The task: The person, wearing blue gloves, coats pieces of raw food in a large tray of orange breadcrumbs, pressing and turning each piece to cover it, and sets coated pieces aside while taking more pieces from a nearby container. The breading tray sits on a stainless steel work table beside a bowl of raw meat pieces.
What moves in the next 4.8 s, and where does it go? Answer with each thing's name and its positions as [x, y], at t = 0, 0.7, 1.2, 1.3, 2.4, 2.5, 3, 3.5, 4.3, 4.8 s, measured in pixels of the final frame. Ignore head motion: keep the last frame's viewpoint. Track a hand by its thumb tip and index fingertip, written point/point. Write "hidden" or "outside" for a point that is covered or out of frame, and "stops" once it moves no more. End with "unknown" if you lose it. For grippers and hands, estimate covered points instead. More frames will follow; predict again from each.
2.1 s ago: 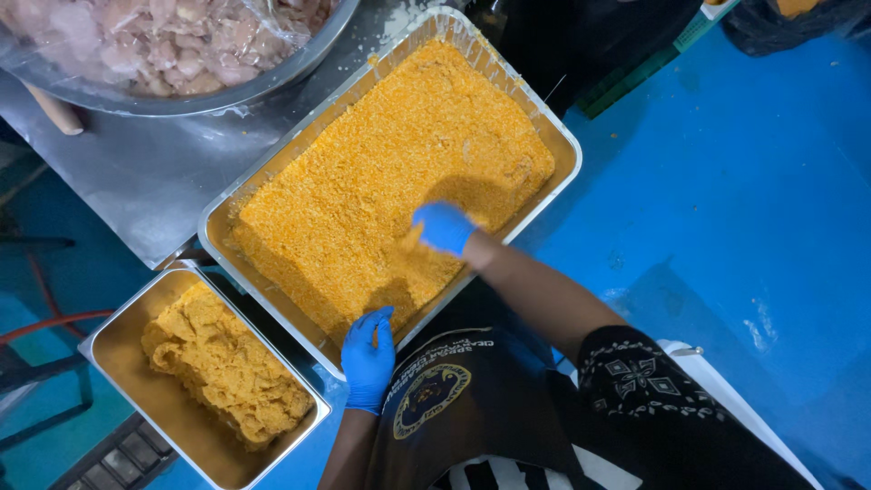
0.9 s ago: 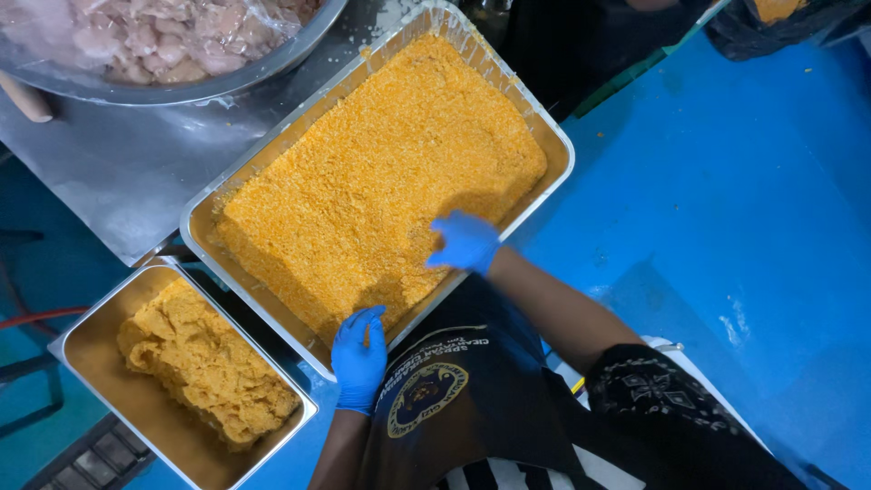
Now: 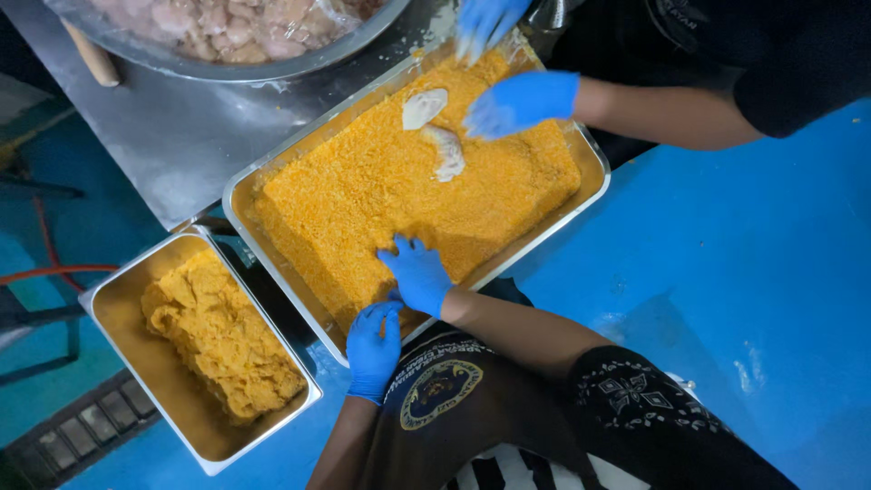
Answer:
right hand: [397, 293]/[382, 255] [422, 288]/[420, 247] [407, 175]/[406, 156] [373, 243]/[367, 205] [358, 238]/[362, 228] [383, 201]/[378, 206] [407, 239]/[406, 216] [418, 263]/[413, 256] [387, 293]/[359, 265] [458, 199]/[461, 179]

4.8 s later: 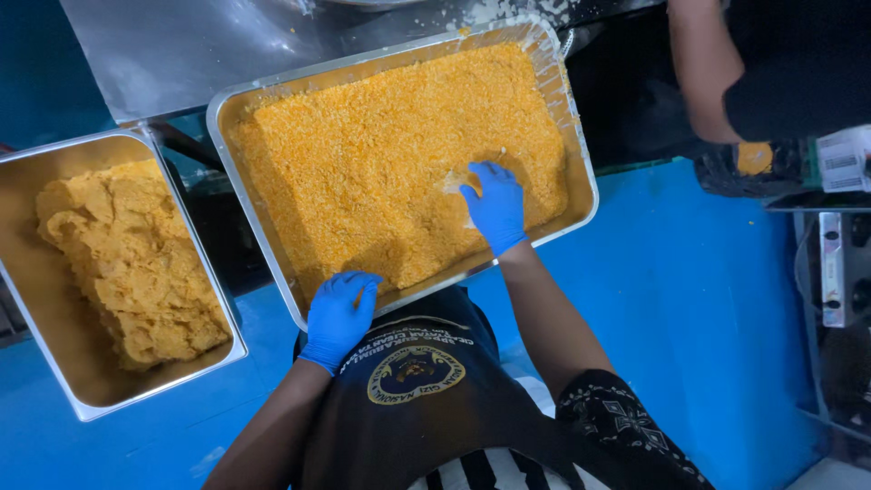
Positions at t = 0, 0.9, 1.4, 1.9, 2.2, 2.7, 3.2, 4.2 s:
orange breadcrumbs: [406, 166] [412, 161] [419, 159] [421, 162] [426, 158] [423, 164] [419, 169] [422, 171]
left hand: [374, 286]/[376, 280] [402, 251]/[403, 224] [420, 249]/[419, 213] [365, 238]/[356, 209] [347, 259]/[346, 239] [340, 265]/[344, 254] [339, 260]/[345, 254] [341, 192]/[308, 147]
right hand: [457, 189]/[466, 170] [480, 221]/[490, 199] [459, 199]/[432, 191] [375, 228]/[371, 211] [383, 257]/[382, 233] [356, 291]/[337, 246] [386, 271]/[385, 257] [358, 207]/[370, 183]

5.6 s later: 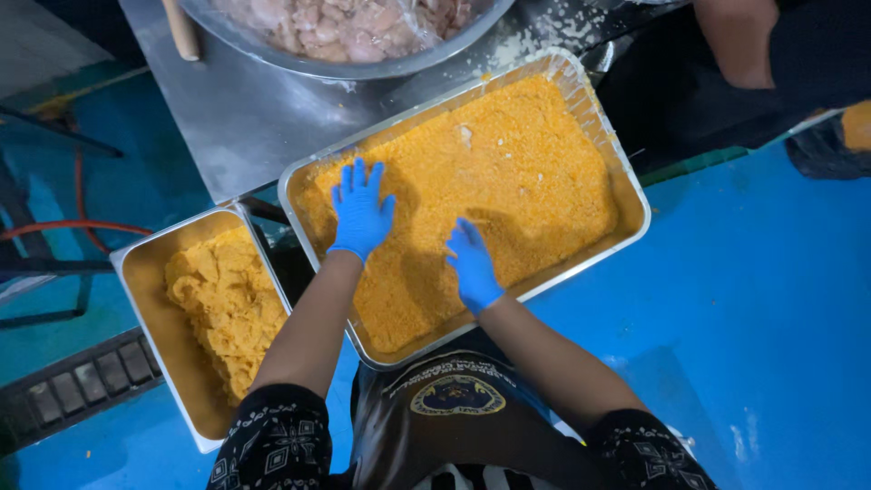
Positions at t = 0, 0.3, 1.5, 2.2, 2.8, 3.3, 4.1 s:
orange breadcrumbs: [465, 201] [462, 201] [455, 194] [454, 203] stops
left hand: [397, 195]/[382, 155] [440, 282]/[435, 241] [419, 323]/[416, 293] [415, 319]/[415, 301] [411, 319]/[411, 310] stops
right hand: [455, 227]/[456, 213] [413, 233]/[411, 201] [588, 185]/[615, 175] [559, 139]/[561, 135] [581, 187]/[573, 183] [570, 168]/[573, 169] [538, 127]/[557, 112]

